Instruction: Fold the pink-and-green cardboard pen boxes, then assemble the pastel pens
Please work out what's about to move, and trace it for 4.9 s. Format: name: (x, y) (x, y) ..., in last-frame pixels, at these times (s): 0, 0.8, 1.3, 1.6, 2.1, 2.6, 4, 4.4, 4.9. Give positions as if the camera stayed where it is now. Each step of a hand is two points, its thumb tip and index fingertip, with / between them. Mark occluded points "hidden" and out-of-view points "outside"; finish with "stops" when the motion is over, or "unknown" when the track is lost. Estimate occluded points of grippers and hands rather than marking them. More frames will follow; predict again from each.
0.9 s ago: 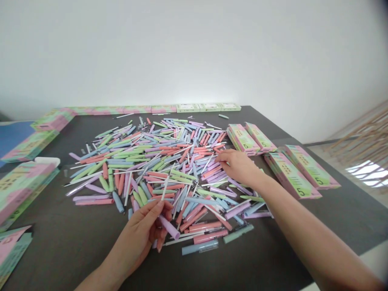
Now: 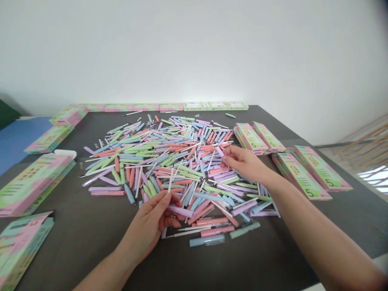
white pen refill: (171, 179) (178, 185) (179, 186) (179, 187) (179, 187) (179, 187) (177, 184) stops
purple pen grip section: (221, 153) (234, 153) (243, 202) (243, 197) (251, 154) (230, 167) (203, 180) (206, 177) (212, 182)
left hand: (177, 194)/(181, 201) (182, 199)/(184, 205) (184, 199)/(185, 207) (183, 200)/(185, 207) (183, 200)/(185, 206) (183, 200)/(185, 207) (182, 198)/(183, 204) stops
right hand: (222, 160)/(222, 163) (232, 160)/(232, 159) (235, 204)/(226, 199) (236, 203)/(226, 195) (241, 160)/(239, 162) (230, 170)/(221, 167) (202, 182)/(202, 182) (208, 178)/(206, 183) (196, 190)/(191, 191)

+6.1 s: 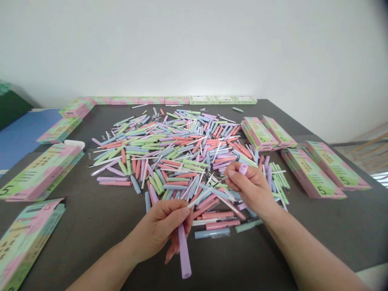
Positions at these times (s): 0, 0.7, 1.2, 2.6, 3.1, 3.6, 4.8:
purple pen barrel: (184, 251) (183, 252) (183, 250) (172, 259) (182, 248) (184, 203) (179, 189)
white pen refill: (195, 201) (197, 201) (198, 200) (202, 206) (188, 210) (191, 189) hidden
purple pen grip section: (243, 169) (238, 177) (231, 182) (229, 193) (207, 204) (212, 190) (222, 187)
left hand: (192, 208)/(189, 231) (192, 209)/(188, 232) (192, 208)/(189, 231) (191, 212)/(183, 235) (194, 207)/(188, 228) (182, 203)/(184, 190) (175, 196)/(178, 190)
right hand: (227, 170)/(230, 186) (222, 179)/(225, 193) (215, 184)/(217, 194) (229, 197)/(213, 196) (206, 212)/(192, 205) (212, 194)/(205, 192) (221, 190)/(213, 189)

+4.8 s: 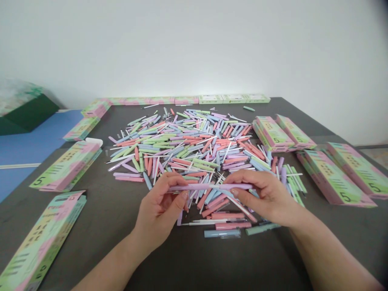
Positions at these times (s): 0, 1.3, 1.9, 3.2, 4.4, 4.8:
purple pen barrel: (190, 187) (195, 196) (197, 195) (192, 191) (192, 191) (187, 189)
purple pen grip section: (233, 187) (231, 189) (233, 189) (227, 188) (225, 188) (212, 188)
left hand: (186, 194)/(190, 188) (194, 204)/(201, 195) (191, 201)/(199, 193) (187, 199)/(196, 191) (188, 198)/(195, 191) (189, 196)/(191, 184)
right hand: (232, 190)/(223, 189) (228, 194)/(223, 189) (224, 196)/(223, 191) (226, 188)/(226, 195) (224, 191)/(221, 188) (222, 186)/(220, 192)

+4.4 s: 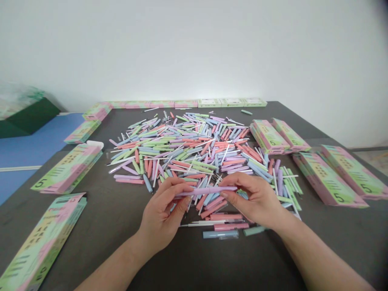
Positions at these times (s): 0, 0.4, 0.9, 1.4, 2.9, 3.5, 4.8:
purple pen barrel: (191, 192) (186, 191) (189, 188) (191, 189) (234, 134) (263, 157) (223, 148)
purple pen grip section: (222, 189) (210, 189) (211, 187) (213, 186) (250, 149) (273, 167) hidden
green pen cap with clear clip: (255, 230) (255, 230) (255, 230) (255, 230) (255, 230) (255, 230) (263, 239)
left hand: (187, 199)/(194, 193) (189, 197)/(190, 185) (182, 185)/(186, 192) (183, 188)/(187, 187) (181, 185)/(176, 169) (204, 220)/(218, 206) (249, 258)/(268, 255)
right hand: (222, 192)/(219, 190) (220, 187)/(219, 194) (220, 187)/(218, 191) (220, 187)/(217, 187) (254, 156)/(249, 162) (278, 171)/(271, 168) (232, 156)/(229, 156)

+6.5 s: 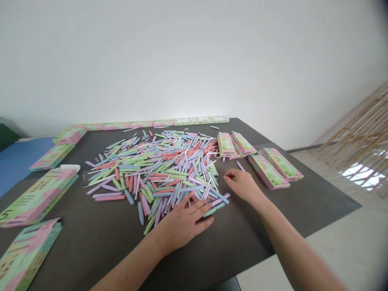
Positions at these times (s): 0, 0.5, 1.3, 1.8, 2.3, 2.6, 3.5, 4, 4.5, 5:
purple pen cap with clear clip: (207, 192) (206, 195) (206, 186) (203, 169) (188, 191) (193, 201) (191, 204) stops
left hand: (203, 228)/(213, 221) (198, 229)/(204, 213) (194, 230)/(200, 213) (195, 234)/(200, 212) (181, 210)/(184, 191) (177, 209)/(187, 195) (180, 208)/(187, 200) stops
right hand: (227, 177)/(225, 179) (215, 187)/(210, 187) (204, 186)/(204, 185) (206, 178)/(206, 180) (199, 200)/(198, 194) (203, 206)/(193, 200) (201, 196)/(195, 196) (228, 168)/(221, 167) (220, 173)/(213, 168) (224, 167)/(218, 159)

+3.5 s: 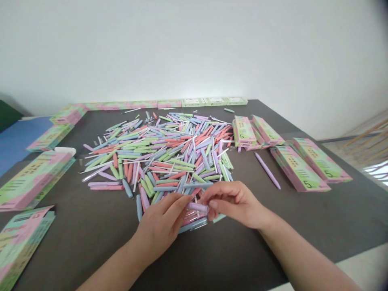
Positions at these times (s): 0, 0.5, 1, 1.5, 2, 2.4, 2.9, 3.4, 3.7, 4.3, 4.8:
purple pen cap with clear clip: (198, 208) (196, 206) (197, 207) (196, 207) (196, 206) (186, 194) (169, 183) (154, 182) (158, 182) (165, 185) (185, 200)
white pen refill: hidden hidden hidden hidden hidden hidden hidden (193, 185) (205, 176) (238, 178) (238, 178)
left hand: (184, 208)/(193, 199) (184, 209)/(190, 200) (185, 210)/(192, 201) (186, 210)/(191, 202) (185, 210)/(191, 201) (179, 201)/(181, 194) (174, 196)/(171, 186) (158, 188)/(161, 191) (162, 188)/(165, 191) (164, 190)/(168, 192) (178, 202)/(187, 196)
right hand: (212, 200)/(204, 198) (245, 161)/(235, 158) (233, 166)/(225, 159) (238, 159)/(231, 149) (237, 153)/(230, 152) (231, 161)/(229, 162) (232, 159)/(227, 160) (203, 190)/(196, 188) (210, 179)/(206, 175) (256, 172)/(263, 176) (244, 173)/(240, 174)

